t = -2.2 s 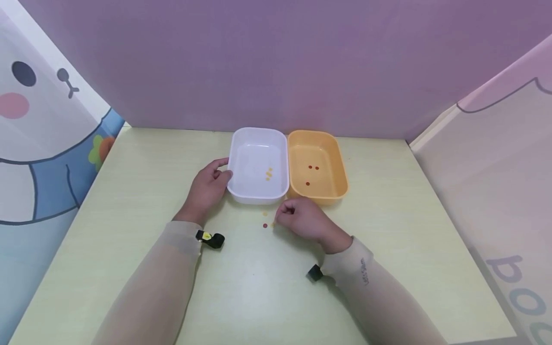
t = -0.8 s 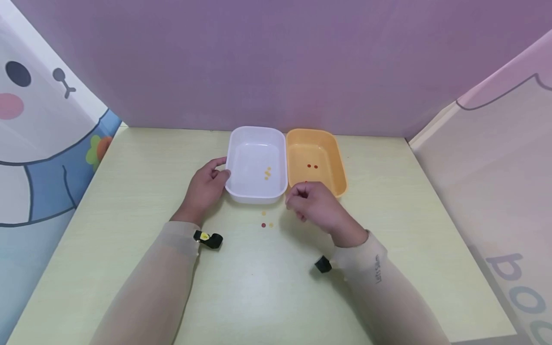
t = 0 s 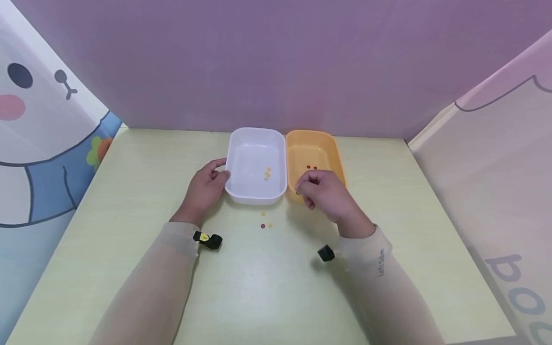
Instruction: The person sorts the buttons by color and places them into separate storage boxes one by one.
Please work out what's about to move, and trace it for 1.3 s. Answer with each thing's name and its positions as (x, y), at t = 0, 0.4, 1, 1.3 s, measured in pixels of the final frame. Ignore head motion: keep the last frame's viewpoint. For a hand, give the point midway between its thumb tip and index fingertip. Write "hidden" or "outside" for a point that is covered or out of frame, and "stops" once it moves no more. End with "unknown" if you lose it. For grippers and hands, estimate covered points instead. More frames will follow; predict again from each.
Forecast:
small red button: (297, 192) (305, 183) (311, 175) (314, 170)
right hand: (298, 190) (307, 182) (312, 173) (315, 168)

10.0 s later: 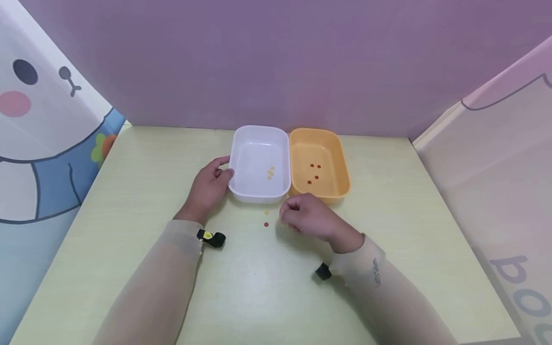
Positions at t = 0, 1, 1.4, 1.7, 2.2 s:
small yellow button: (280, 214) (281, 196) (281, 184) (282, 176) (281, 166)
right hand: (282, 219) (283, 201) (282, 186) (282, 178) (282, 166)

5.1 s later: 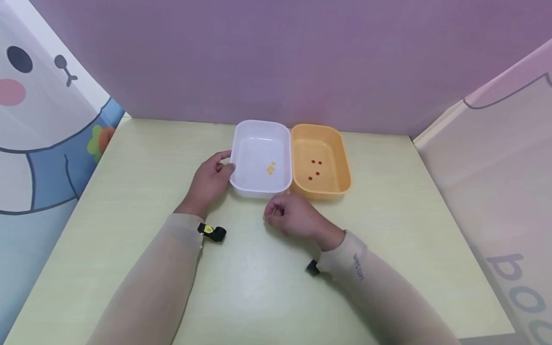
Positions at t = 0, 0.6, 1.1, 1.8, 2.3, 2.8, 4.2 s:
small red button: hidden (266, 220) (266, 220) (268, 222) (270, 222) (272, 219) (298, 199)
right hand: (265, 220) (264, 221) (266, 223) (269, 223) (271, 223) (272, 220) (299, 196)

